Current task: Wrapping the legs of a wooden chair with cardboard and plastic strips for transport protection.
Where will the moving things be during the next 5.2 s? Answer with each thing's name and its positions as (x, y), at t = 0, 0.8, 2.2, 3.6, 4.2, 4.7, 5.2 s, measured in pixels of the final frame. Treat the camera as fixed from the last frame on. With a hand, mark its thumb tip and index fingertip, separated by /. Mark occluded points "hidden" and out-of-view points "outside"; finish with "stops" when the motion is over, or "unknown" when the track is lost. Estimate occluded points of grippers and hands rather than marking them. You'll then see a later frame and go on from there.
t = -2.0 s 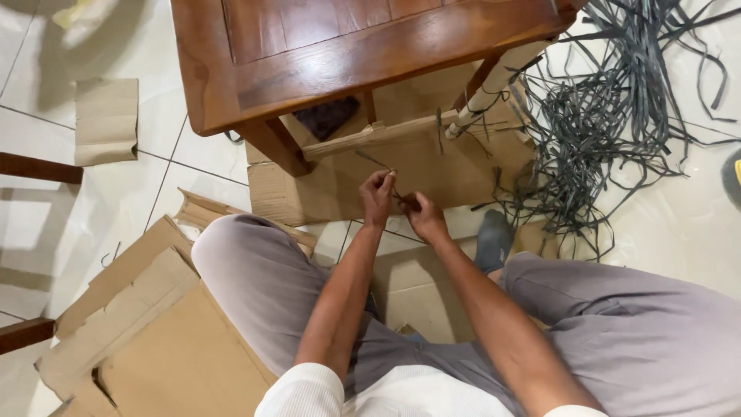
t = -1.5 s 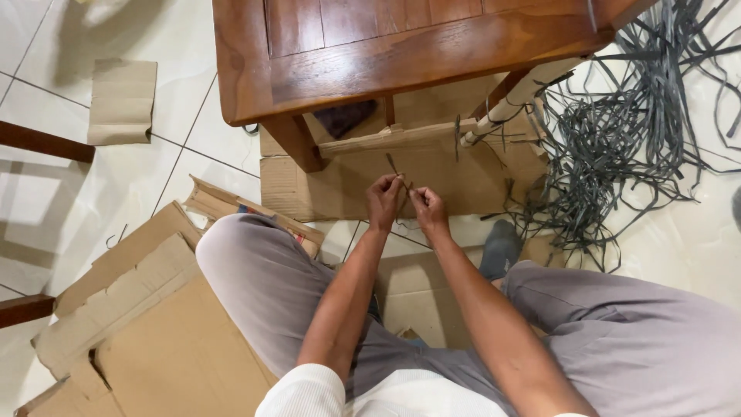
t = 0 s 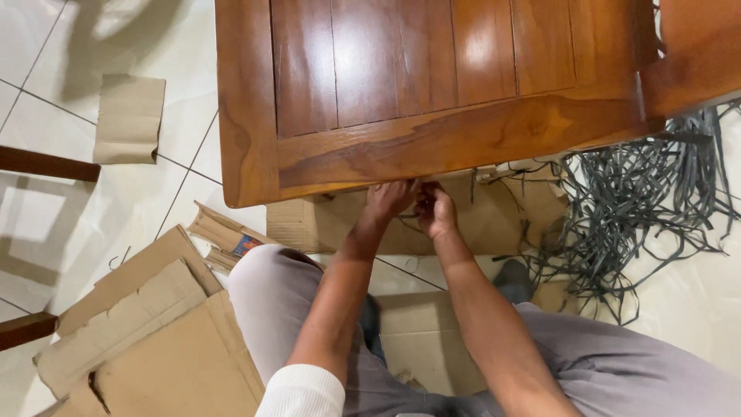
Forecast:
short black plastic strip: (415, 203) (414, 217) (424, 174) (414, 186) (417, 189) (415, 191) (420, 180)
right hand: (430, 185)/(427, 183) (428, 197)/(418, 190) (455, 152)/(435, 167) (413, 190)/(412, 189) (424, 203)/(419, 201) (422, 202)/(418, 203) (417, 194)/(422, 194)

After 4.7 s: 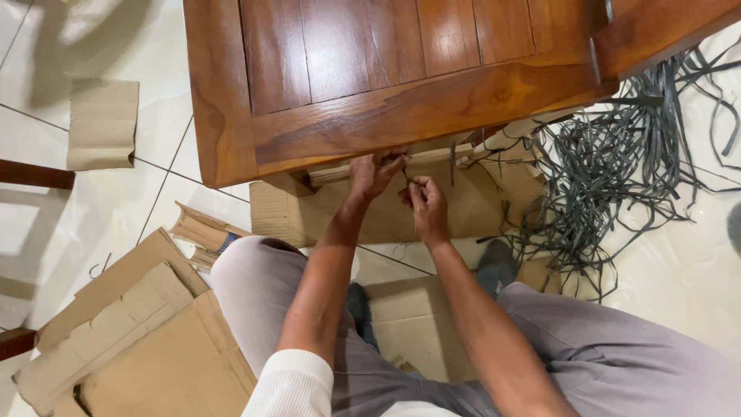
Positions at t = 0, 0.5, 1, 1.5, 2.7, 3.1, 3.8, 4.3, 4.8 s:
left hand: (406, 159)/(402, 148) (404, 163)/(403, 155) (404, 170)/(403, 160) (405, 162)/(404, 156) (394, 155)/(389, 149) (388, 154)/(382, 147) (385, 159)/(381, 152) (399, 156)/(402, 158) (403, 164)/(401, 158)
right hand: (412, 183)/(408, 184) (407, 174)/(412, 174) (415, 163)/(417, 160) (413, 166)/(418, 166) (418, 169)/(416, 173) (419, 172)/(417, 180) (420, 181)/(416, 181) (412, 169)/(407, 162) (412, 161)/(414, 163)

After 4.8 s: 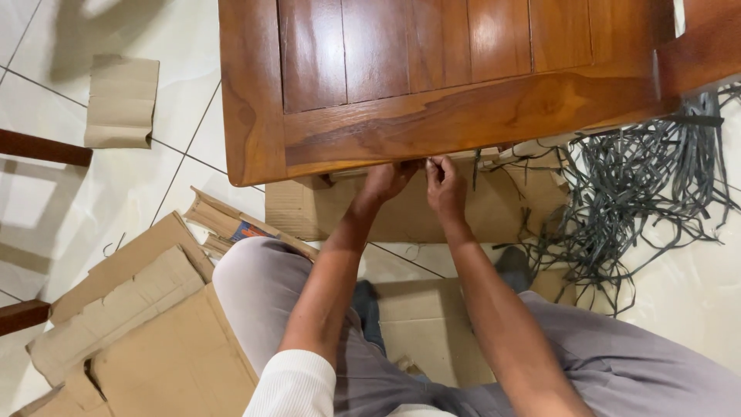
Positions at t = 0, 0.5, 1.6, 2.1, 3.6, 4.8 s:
short black plastic strip: (424, 162) (423, 163) (418, 162) (419, 162) (425, 163) (465, 205)
left hand: (419, 163)/(417, 156) (419, 163)/(417, 156) (413, 161)/(412, 156) (418, 162)/(416, 158) (413, 151)/(406, 142) (443, 168)/(433, 147)
right hand: (429, 161)/(431, 162) (430, 158)/(438, 160) (426, 164)/(422, 165) (427, 164)/(423, 168) (430, 175)/(429, 184) (492, 221)/(493, 221)

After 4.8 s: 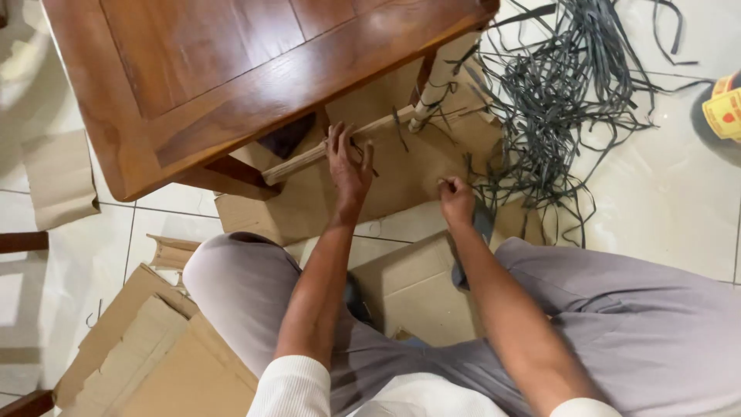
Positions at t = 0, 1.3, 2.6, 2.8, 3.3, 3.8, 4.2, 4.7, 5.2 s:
short black plastic strip: (443, 182) (431, 188) (370, 233) (389, 210) (400, 211) (383, 200) (378, 213) (379, 215) (370, 188)
left hand: (369, 142)/(353, 126) (430, 197)/(425, 186) (347, 237)/(354, 228) (339, 217)/(344, 210) (352, 171)/(351, 166) (360, 171)/(358, 167) (360, 170)/(353, 160) (362, 163)/(342, 156) (362, 165)/(357, 161)
right hand: (440, 180)/(442, 180) (445, 201)/(438, 189) (387, 232)/(391, 229) (397, 213)/(401, 214) (403, 200)/(400, 203) (384, 191)/(382, 193) (379, 180)/(376, 181) (378, 180)/(370, 181) (377, 194)/(374, 197)

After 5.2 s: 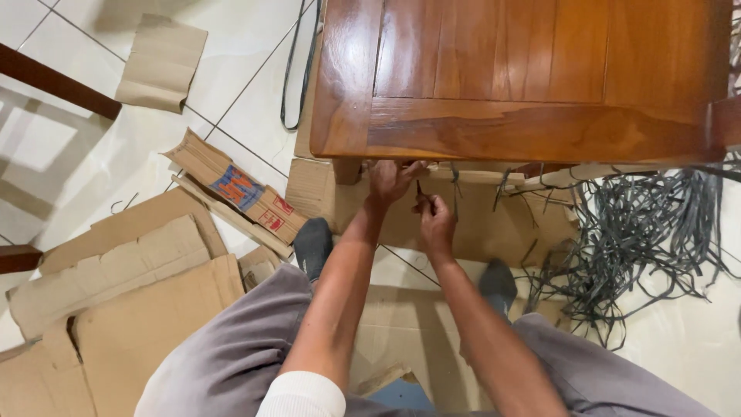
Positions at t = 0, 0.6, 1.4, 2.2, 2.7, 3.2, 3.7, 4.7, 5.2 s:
short black plastic strip: (419, 189) (417, 184) (423, 178) (425, 174) (426, 171) (423, 171) (425, 170) (433, 176) (427, 179)
left hand: (426, 163)/(421, 157) (421, 164)/(420, 158) (418, 165)/(415, 156) (427, 167)/(428, 151) (426, 177)/(428, 164) (420, 168)/(420, 160) (421, 160)/(417, 147) (401, 159)/(395, 139) (399, 157)/(396, 143)
right hand: (422, 197)/(417, 199) (429, 200)/(424, 201) (427, 189)/(429, 186) (431, 189)/(431, 181) (436, 175)/(436, 169) (432, 167)/(431, 167) (433, 166)/(434, 162) (435, 179)/(436, 181) (431, 188)/(429, 185)

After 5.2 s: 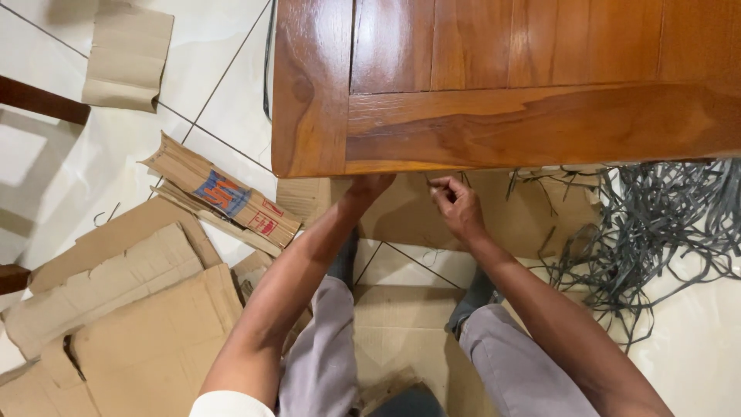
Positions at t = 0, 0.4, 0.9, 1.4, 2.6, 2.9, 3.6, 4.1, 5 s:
left hand: (397, 156)/(393, 141) (406, 162)/(407, 147) (413, 164)/(415, 149) (418, 164)/(414, 149) (413, 165)/(410, 151) (414, 170)/(409, 150) (413, 170)/(408, 154) (409, 167)/(403, 148) (397, 162)/(395, 144)
right hand: (433, 190)/(430, 186) (438, 172)/(438, 175) (429, 166)/(428, 168) (428, 166)/(429, 167) (425, 170)/(427, 165) (426, 171)/(424, 164) (427, 181)/(430, 179) (424, 195)/(426, 197) (440, 211)/(442, 209)

